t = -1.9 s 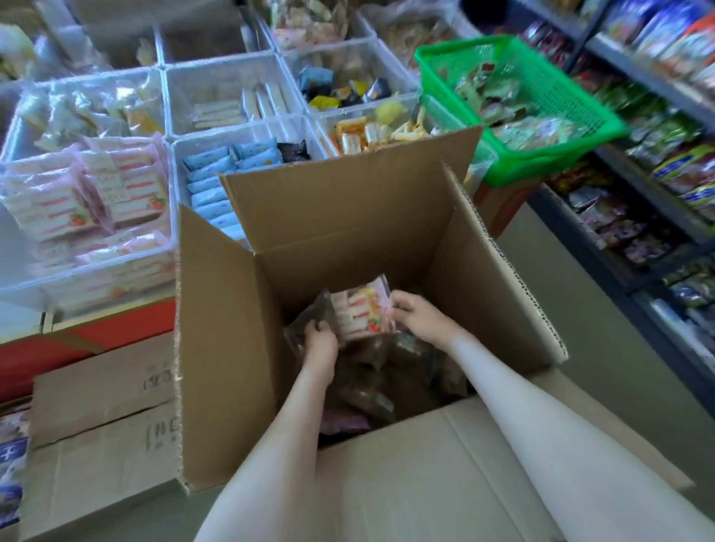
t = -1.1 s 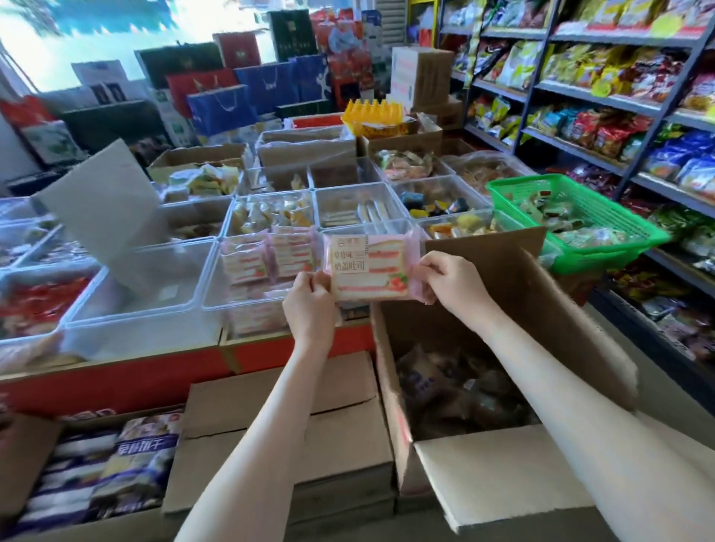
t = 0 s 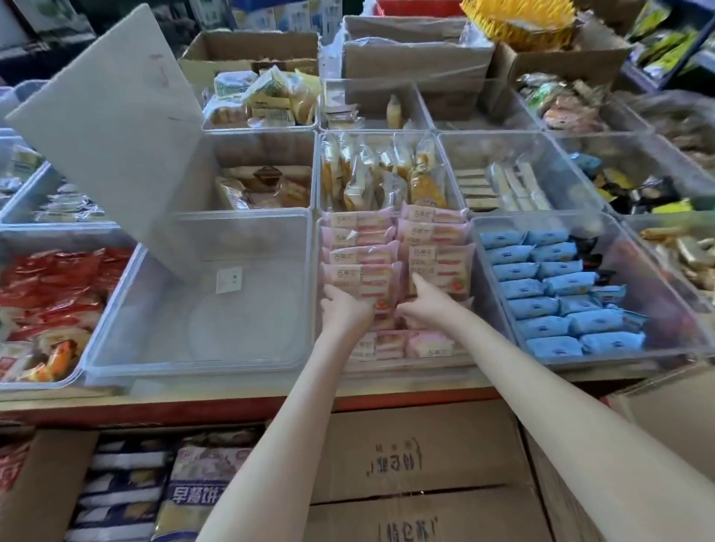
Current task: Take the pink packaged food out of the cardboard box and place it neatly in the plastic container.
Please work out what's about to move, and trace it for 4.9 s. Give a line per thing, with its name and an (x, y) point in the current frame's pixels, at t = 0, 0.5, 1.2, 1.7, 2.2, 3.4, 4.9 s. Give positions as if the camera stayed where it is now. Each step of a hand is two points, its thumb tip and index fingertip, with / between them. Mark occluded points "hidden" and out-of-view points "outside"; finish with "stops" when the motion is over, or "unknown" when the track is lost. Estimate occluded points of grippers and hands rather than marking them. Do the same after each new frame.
left hand: (370, 298)/(324, 284) (692, 307)/(592, 242) outside outside/(641, 514) outside/(613, 532) outside/(607, 540) outside
right hand: (397, 308)/(401, 275) (699, 325)/outside outside outside/(677, 506) outside outside/(651, 530) unknown

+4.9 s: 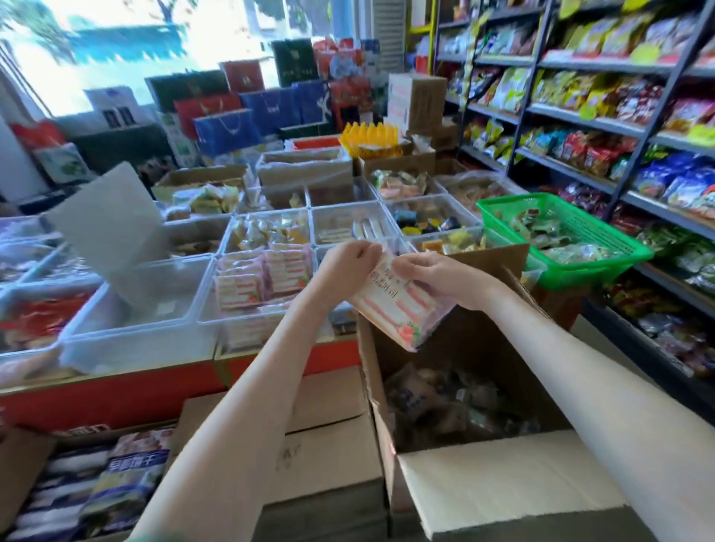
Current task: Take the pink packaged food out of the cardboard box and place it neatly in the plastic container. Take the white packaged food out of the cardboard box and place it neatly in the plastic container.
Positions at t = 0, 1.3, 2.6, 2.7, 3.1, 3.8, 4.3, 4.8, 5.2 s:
pink strawberry toast packet: (400, 304) (278, 278) stops
white bread packet: (411, 391) (411, 391) (411, 391) (411, 391) (411, 391) (407, 389) (446, 369) (419, 302) (254, 296)
left hand: (375, 242)/(379, 256) (250, 267)/(256, 273) (455, 350)/(435, 324) (456, 359)/(433, 334) (444, 401)/(427, 374) (446, 430)/(436, 390) (462, 380)/(451, 345) (418, 305)/(390, 294) (217, 287)/(225, 287)
right hand: (391, 265)/(383, 276) (297, 263)/(299, 265) (456, 345)/(465, 321) (457, 353)/(463, 329) (455, 396)/(451, 375) (458, 398)/(451, 393) (475, 359)/(471, 356) (403, 274)/(409, 264) (237, 252)/(243, 267)

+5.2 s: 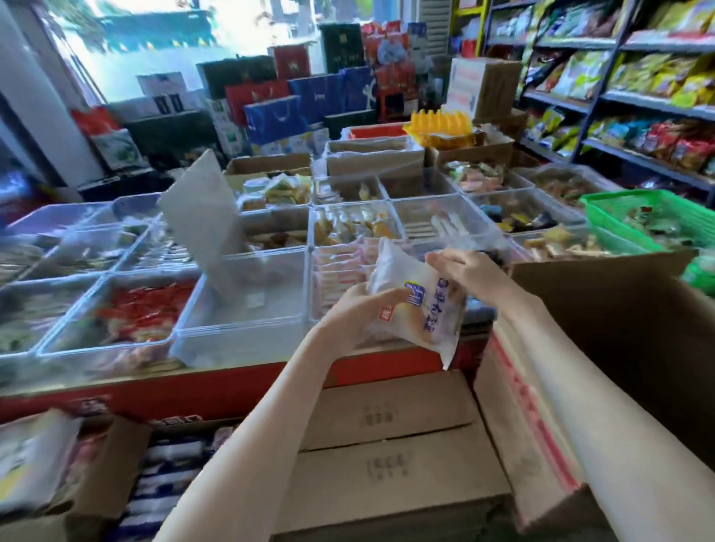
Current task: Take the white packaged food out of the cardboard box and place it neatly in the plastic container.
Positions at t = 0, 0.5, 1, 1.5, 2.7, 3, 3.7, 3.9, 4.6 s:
white bread packet: (416, 302) (265, 297) (246, 278) (249, 294) (247, 288) stops
left hand: (412, 294)/(406, 293) (245, 284)/(249, 284) (223, 279)/(219, 278) (230, 296)/(235, 302) (227, 278)/(223, 268) (270, 245)/(259, 233) (610, 327)/(583, 307) (650, 359)/(611, 328) (556, 431)/(528, 392)
right hand: (424, 255)/(423, 272) (283, 276)/(285, 285) (258, 272)/(259, 265) (238, 274)/(248, 262) (249, 279)/(266, 266) (272, 241)/(282, 234) (612, 340)/(615, 317) (651, 359)/(648, 337) (574, 420)/(558, 399)

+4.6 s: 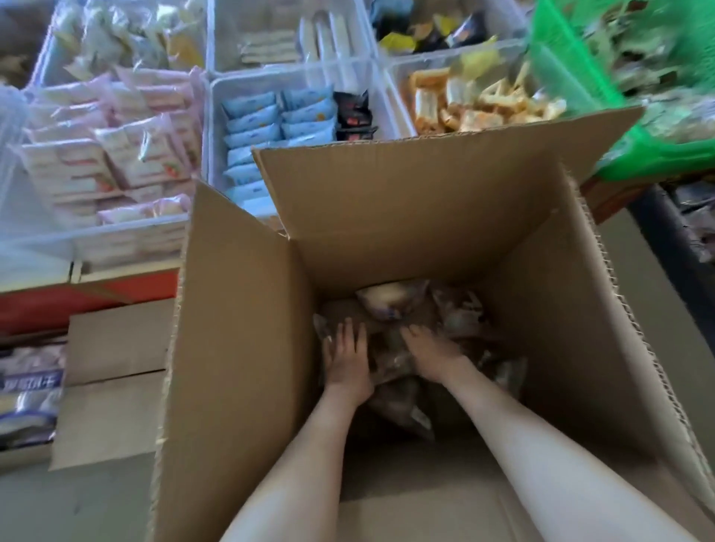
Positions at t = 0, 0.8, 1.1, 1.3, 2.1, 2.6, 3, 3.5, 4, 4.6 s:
white bread packet: (389, 355) (389, 355) (407, 353) (403, 355) (466, 338) (298, 513) outside outside outside outside
left hand: (374, 369)/(358, 319) (386, 368)/(384, 327) (391, 367)/(391, 342) (387, 370)/(380, 350) (465, 368)/(453, 290) (327, 437)/(250, 316) outside outside outside outside
right hand: (404, 352)/(401, 321) (404, 350)/(394, 329) (414, 336)/(411, 333) (421, 352)/(421, 346) (484, 310)/(474, 324) (461, 379)/(493, 290) outside/(3, 174) outside outside outside

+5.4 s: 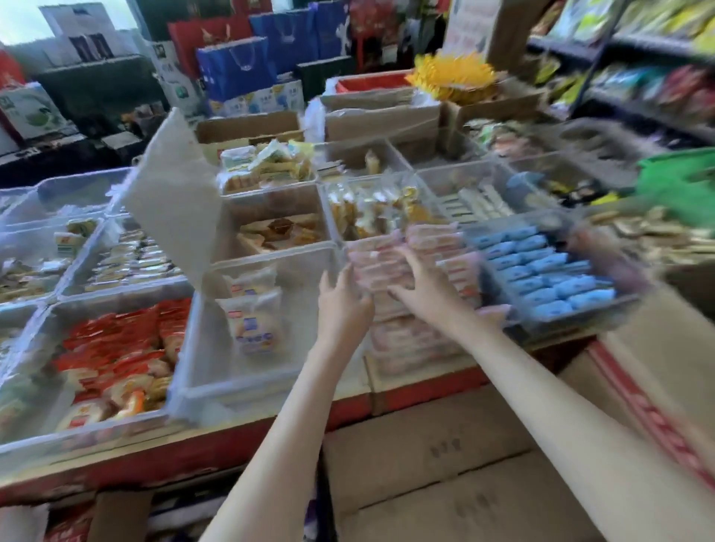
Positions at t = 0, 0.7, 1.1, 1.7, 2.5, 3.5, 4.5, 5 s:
white bread packet: hidden hidden hidden outside outside outside (278, 329) (260, 356)
left hand: (366, 289)/(349, 262) outside outside outside/(684, 428) outside outside (254, 286)/(253, 287) (212, 341)/(232, 329)
right hand: (387, 287)/(392, 249) outside outside outside outside outside (302, 287)/(297, 291) (278, 325)/(274, 325)

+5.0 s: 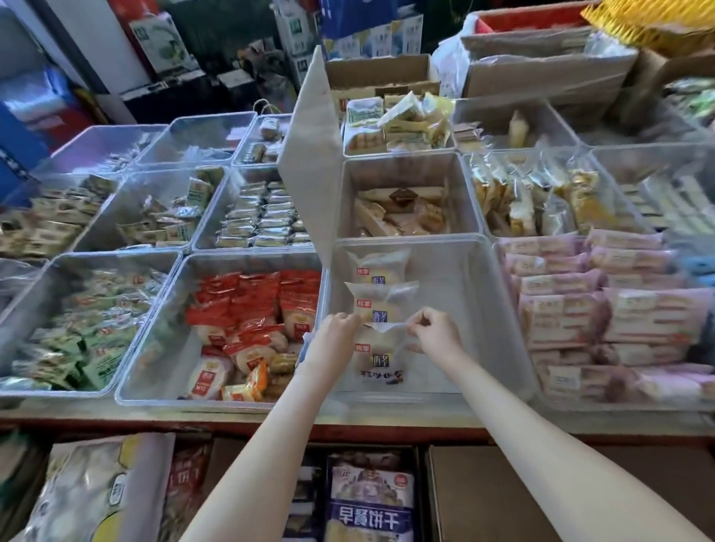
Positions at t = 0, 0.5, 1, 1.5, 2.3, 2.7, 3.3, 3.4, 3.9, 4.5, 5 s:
white bread packet: (380, 355) (372, 336) (372, 336) (372, 336) (372, 336) (372, 336) (372, 336) (372, 336) (372, 336) (372, 336) hidden
white bread packet: hidden hidden hidden hidden outside outside outside outside hidden outside (405, 368)
left hand: (338, 333)/(357, 323) (437, 326)/(425, 290) outside outside outside outside outside outside unknown
right hand: (410, 329)/(409, 332) (471, 344)/(472, 307) outside outside outside outside outside outside unknown

